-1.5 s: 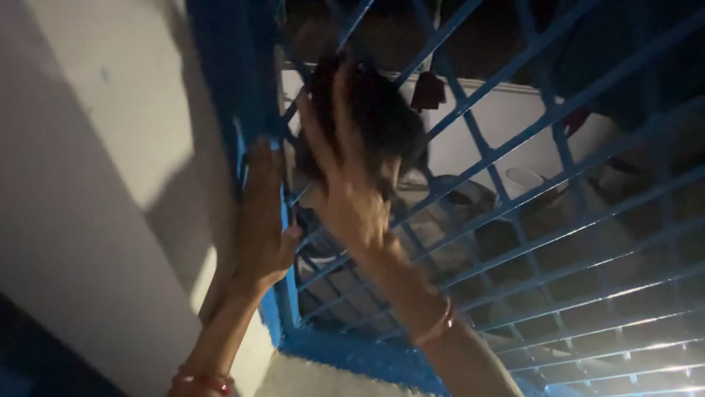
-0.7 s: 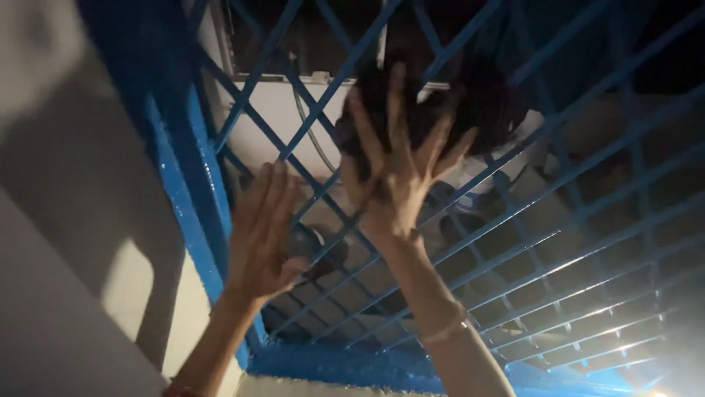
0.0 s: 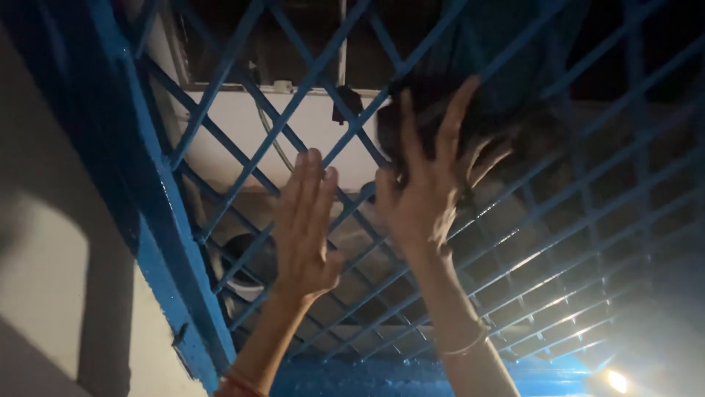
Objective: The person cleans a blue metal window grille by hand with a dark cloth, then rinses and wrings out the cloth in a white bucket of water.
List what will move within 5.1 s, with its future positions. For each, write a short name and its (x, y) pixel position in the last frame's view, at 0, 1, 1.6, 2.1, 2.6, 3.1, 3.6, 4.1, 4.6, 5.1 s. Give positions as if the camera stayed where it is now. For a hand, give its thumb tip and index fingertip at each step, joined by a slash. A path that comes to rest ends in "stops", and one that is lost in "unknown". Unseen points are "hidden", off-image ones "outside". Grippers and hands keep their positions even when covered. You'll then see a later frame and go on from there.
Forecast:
dark cleaning cloth: (441, 132) (431, 232) (444, 282) (472, 280) (533, 280) (547, 289) (462, 355) (488, 330) (525, 339) (381, 373)
left hand: (343, 252)/(330, 173) (398, 286)/(384, 219) (455, 288)/(442, 229) (466, 302)/(461, 248) (464, 306)/(465, 266) (465, 310)/(465, 265) (469, 316)/(465, 269) (413, 363)/(415, 321) (398, 367)/(392, 326) (334, 363)/(321, 323)
right hand: (390, 177)/(396, 116) (416, 287)/(433, 233) (423, 324)/(425, 291) (447, 319)/(456, 290) (493, 305)/(525, 279) (480, 347)/(513, 316) (424, 372)/(448, 344) (420, 335)/(452, 316) (461, 341)/(488, 331) (339, 370)/(361, 344)

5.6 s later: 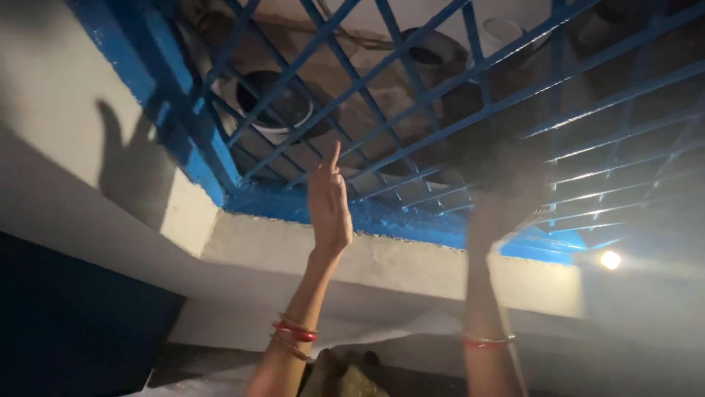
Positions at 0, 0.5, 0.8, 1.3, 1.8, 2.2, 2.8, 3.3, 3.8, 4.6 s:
dark cleaning cloth: (496, 165) (363, 202) (324, 212) (527, 100) (280, 201) (385, 66) (267, 154) (240, 158) (256, 183) (219, 127)
left hand: (337, 176)/(336, 147) (249, 198)/(250, 167) (280, 187)/(277, 163) (278, 185)/(273, 162) (218, 199)/(215, 176) (245, 193)/(239, 169) (218, 212)/(210, 190) (186, 221)/(182, 200) (223, 215)/(212, 197) (186, 227)/(189, 204)
right hand: (472, 184)/(486, 152) (328, 222)/(342, 188) (334, 208)/(318, 188) (427, 136)/(437, 99) (297, 228)/(266, 214) (353, 110)/(374, 81) (289, 191)/(272, 174) (249, 186)/(233, 163) (271, 210)/(255, 200) (227, 192)/(194, 149)

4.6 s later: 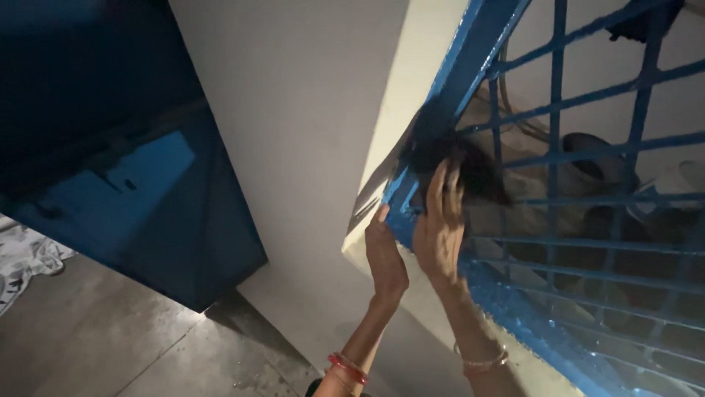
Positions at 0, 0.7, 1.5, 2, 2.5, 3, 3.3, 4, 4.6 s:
dark cleaning cloth: (457, 165) (429, 221) (425, 242) (430, 236) (454, 202) (402, 218) (405, 235) (486, 276) outside
left hand: (383, 228)/(386, 208) (412, 173)/(417, 157) (405, 182)/(408, 171) (398, 197)/(401, 185) (428, 182)/(437, 168) (423, 167)/(437, 151) (421, 215)/(426, 203) (446, 287)/(456, 274) (488, 301)/(511, 284)
right hand: (423, 216)/(430, 173) (438, 263)/(442, 216) (422, 264)/(428, 219) (432, 259)/(439, 215) (447, 232)/(468, 189) (393, 239)/(383, 221) (413, 258)/(395, 239) (509, 311)/(488, 280) (568, 396)/(573, 372)

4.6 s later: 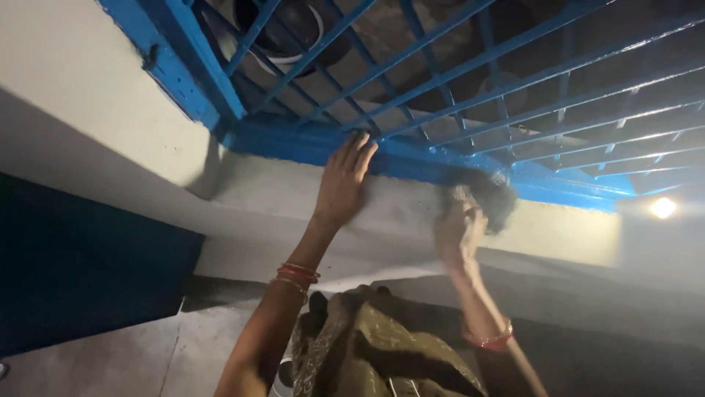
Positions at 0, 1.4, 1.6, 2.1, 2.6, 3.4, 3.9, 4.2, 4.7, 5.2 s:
dark cleaning cloth: (483, 198) (439, 163) (563, 187) (544, 189) (521, 185) (496, 174) (489, 180) (487, 195) (466, 187) (464, 183)
left hand: (360, 170)/(371, 142) (371, 170)/(374, 143) (391, 165)/(384, 142) (455, 172)/(438, 169) (491, 169)/(483, 147) (491, 172)/(476, 134) (460, 156)/(444, 144) (490, 175)/(521, 131) (510, 158)/(517, 135) (479, 122)/(486, 93)
right hand: (460, 208)/(457, 186) (468, 185)/(461, 176) (542, 196)/(539, 188) (519, 200)/(528, 181) (506, 190)/(512, 179) (516, 177)/(519, 163) (513, 181)/(531, 166) (506, 189)/(509, 152) (526, 168)/(552, 135) (488, 158)/(520, 121)

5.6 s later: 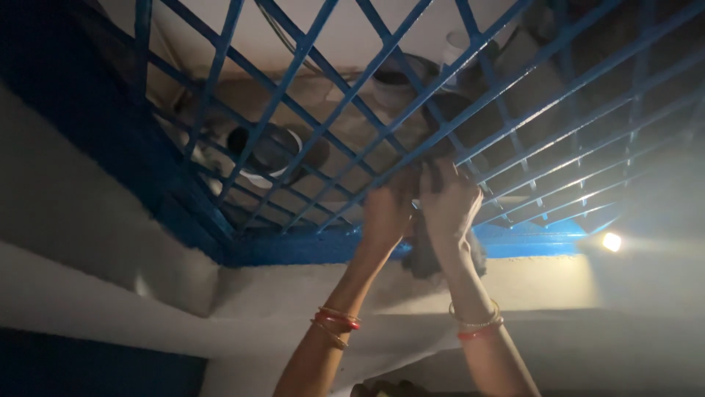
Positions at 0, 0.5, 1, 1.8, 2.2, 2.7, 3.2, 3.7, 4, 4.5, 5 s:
dark cleaning cloth: (427, 237) (420, 238) (419, 239) (422, 244) (425, 247) (436, 241) (432, 235) (424, 224) (427, 225) (434, 208) (420, 232)
left hand: (411, 184)/(412, 174) (414, 182)/(416, 173) (411, 169)/(412, 169) (414, 172)/(420, 173) (415, 177)/(423, 175) (412, 184)/(418, 175) (402, 177)/(412, 177) (410, 192)/(420, 175) (412, 181)/(416, 173) (419, 187)/(412, 186) (413, 184)/(403, 180)
right hand: (432, 162)/(440, 159) (429, 159)/(434, 154) (425, 163)/(425, 160) (422, 163)/(421, 166) (421, 163)/(422, 159) (416, 181)/(423, 160) (406, 181)/(430, 148) (428, 202)/(468, 164) (436, 170)/(446, 153) (434, 188)/(447, 161) (425, 195)/(433, 171)

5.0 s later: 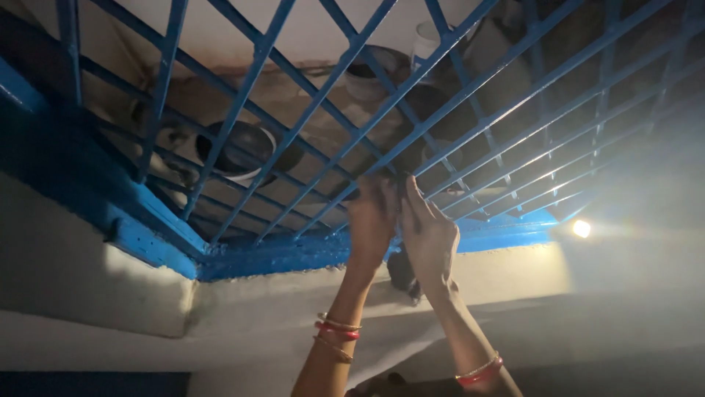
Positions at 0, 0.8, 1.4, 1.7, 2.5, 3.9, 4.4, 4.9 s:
dark cleaning cloth: (401, 237) (407, 234) (386, 217) (386, 218) (376, 206) (388, 229) (368, 187) (362, 197)
left hand: (391, 187)/(381, 183) (389, 204)/(383, 203) (361, 169)/(360, 150) (367, 163)/(370, 150) (361, 164)/(360, 148) (330, 202)/(331, 189) (338, 191)/(337, 179) (333, 195)/(334, 194)
right hand: (404, 200)/(411, 174) (404, 166)/(406, 149) (386, 156)/(397, 126) (378, 140)/(383, 120) (388, 208)/(394, 171) (391, 219)/(425, 205) (361, 192)/(363, 164) (343, 219)/(349, 186)

